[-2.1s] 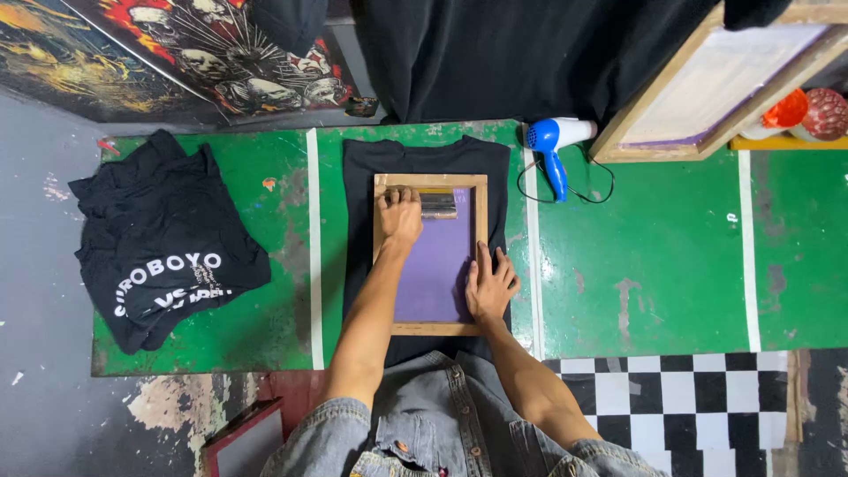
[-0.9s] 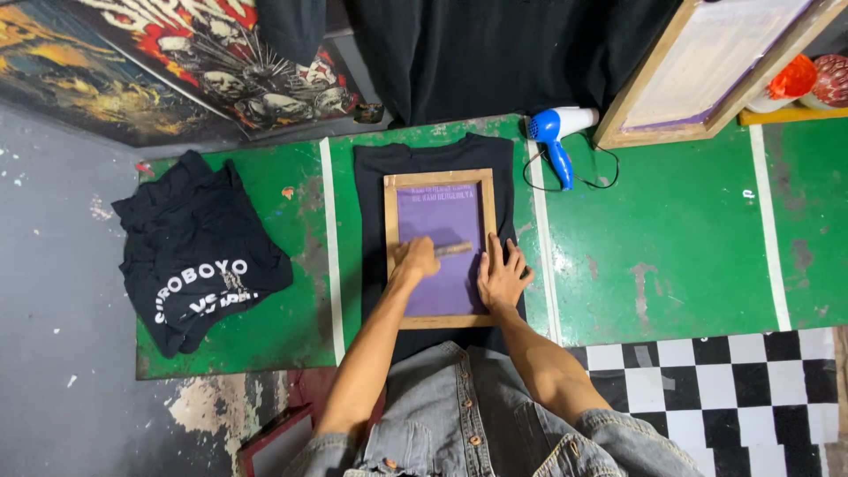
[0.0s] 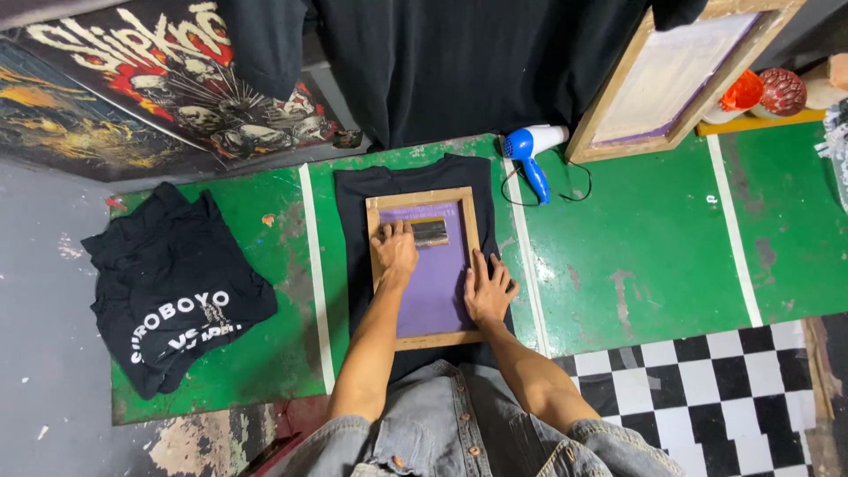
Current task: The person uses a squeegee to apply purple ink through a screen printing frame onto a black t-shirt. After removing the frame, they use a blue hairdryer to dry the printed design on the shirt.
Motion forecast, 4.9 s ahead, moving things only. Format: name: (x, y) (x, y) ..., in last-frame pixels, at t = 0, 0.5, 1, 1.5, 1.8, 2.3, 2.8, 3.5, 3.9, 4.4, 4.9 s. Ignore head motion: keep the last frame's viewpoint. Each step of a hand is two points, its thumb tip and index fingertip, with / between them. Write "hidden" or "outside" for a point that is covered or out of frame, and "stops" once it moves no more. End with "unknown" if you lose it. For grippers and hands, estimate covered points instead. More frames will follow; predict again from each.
squeegee with yellow blade: (416, 235) (428, 319) (422, 268) (423, 215) (422, 230) (429, 331) (429, 290) (422, 228) (427, 313) (434, 297) (430, 208)
left hand: (407, 246)/(404, 227) (415, 326)/(414, 309) (420, 281)/(412, 271) (413, 221)/(412, 218) (413, 241)/(411, 224) (418, 340)/(420, 323) (426, 303)/(417, 293) (413, 240)/(414, 214) (424, 331)/(423, 299) (429, 308)/(425, 301) (421, 216)/(414, 207)

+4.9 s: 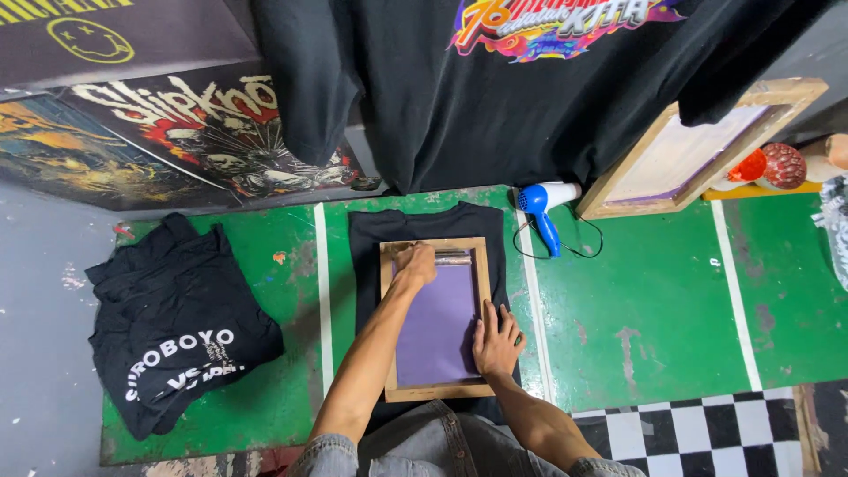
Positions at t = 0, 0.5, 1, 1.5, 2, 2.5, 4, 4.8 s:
squeegee with yellow blade: (439, 258) (434, 285) (435, 375) (433, 303) (438, 271) (429, 274) stops
left hand: (429, 265)/(421, 256) (425, 297)/(426, 274) (427, 390)/(429, 368) (428, 317)/(428, 299) (426, 284)/(433, 257) (413, 349)/(412, 309) (407, 402)/(394, 381) (400, 402)/(392, 377)
right hand: (480, 323)/(487, 301) (479, 323)/(487, 301) (475, 320)/(483, 298) (476, 324)/(484, 304) (476, 322)/(484, 301) (471, 320)/(478, 299) (476, 398)/(475, 377) (473, 404)/(470, 384)

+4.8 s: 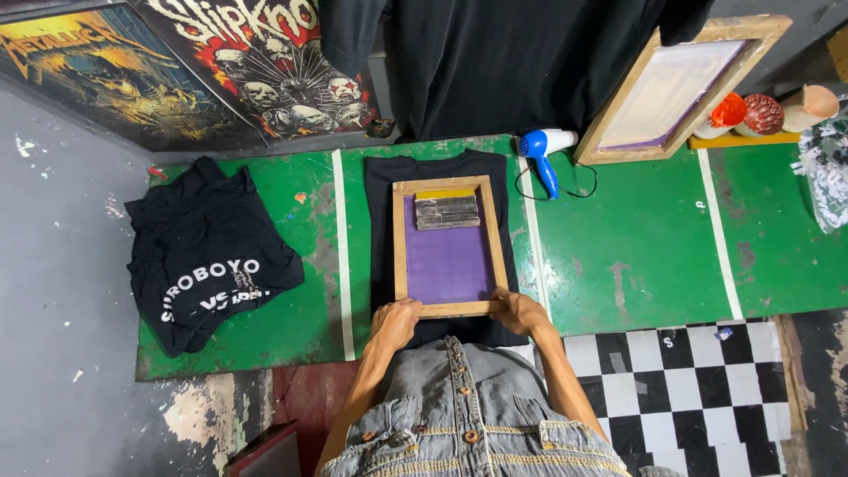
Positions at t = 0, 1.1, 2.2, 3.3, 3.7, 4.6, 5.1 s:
squeegee with yellow blade: (447, 209) (447, 209) (455, 209) (450, 207) (450, 205) (453, 300) (454, 204)
left hand: (425, 315)/(416, 297) (436, 267)/(436, 243) (447, 218)/(448, 198) (443, 218)/(443, 203) (444, 216)/(444, 191) (446, 312)/(448, 287) (449, 217)/(448, 203)
right hand: (493, 316)/(490, 301) (493, 253)/(499, 238) (504, 258)/(505, 246) stops

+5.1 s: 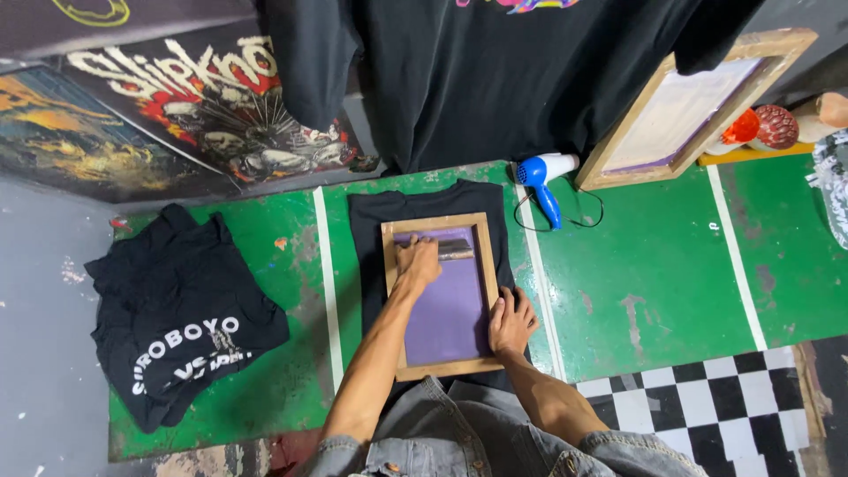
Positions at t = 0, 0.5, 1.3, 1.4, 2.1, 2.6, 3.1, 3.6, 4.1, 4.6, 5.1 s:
squeegee with yellow blade: (441, 249) (439, 247) (447, 351) (447, 340) (431, 252) (436, 326) (443, 338) (435, 244) (436, 286) (441, 353) (437, 256)
left hand: (436, 265)/(434, 248) (436, 261)/(434, 240) (447, 363)/(442, 348) (441, 347)/(437, 341) (425, 263)/(426, 240) (435, 345)/(435, 313) (439, 348)/(437, 340) (431, 255)/(428, 235) (430, 297)/(431, 273) (441, 370)/(440, 346) (430, 270)/(429, 247)

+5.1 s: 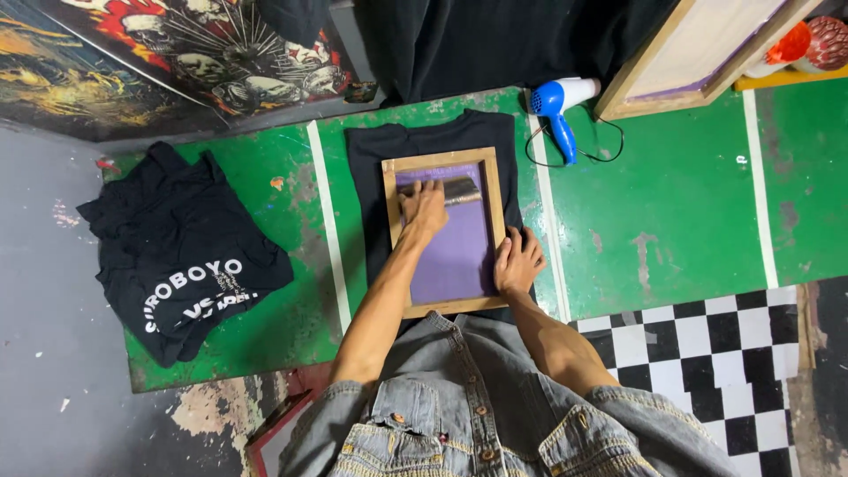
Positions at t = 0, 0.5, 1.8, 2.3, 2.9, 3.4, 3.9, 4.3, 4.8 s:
squeegee with yellow blade: (447, 192) (438, 192) (432, 203) (432, 203) (432, 203) (432, 203) (432, 203) (432, 203) (433, 190)
left hand: (439, 207)/(437, 182) (429, 226)/(434, 178) (425, 314)/(428, 299) (417, 314)/(429, 296) (415, 314)/(426, 293) (416, 314)/(428, 295) (419, 313)/(430, 295) (430, 300)/(428, 281) (421, 216)/(430, 184)
right hand: (508, 240)/(511, 228) (507, 238)/(510, 227) (489, 307)/(488, 292) (492, 313)/(493, 294) (493, 311)/(496, 291) (495, 309)/(494, 287) (490, 308)/(489, 293) (480, 291)/(494, 265) (491, 256)/(494, 236)

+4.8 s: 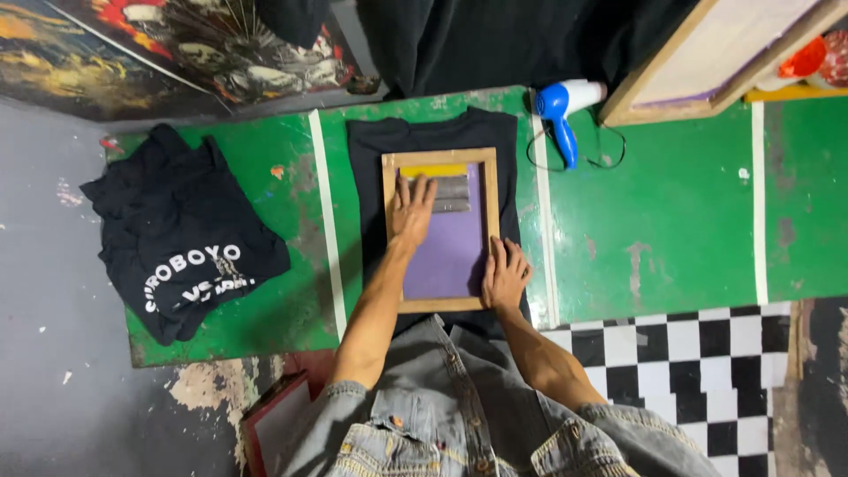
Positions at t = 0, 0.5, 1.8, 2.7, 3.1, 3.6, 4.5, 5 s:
squeegee with yellow blade: (435, 188) (455, 182) (451, 210) (452, 285) (454, 275) (461, 180) (455, 301) (454, 184)
left hand: (422, 213)/(433, 181) (448, 207)/(454, 170) (454, 250)/(450, 238) (448, 291)/(452, 268) (450, 280)/(453, 263) (454, 189)/(455, 171) (452, 308)/(457, 285) (451, 195)/(452, 172)

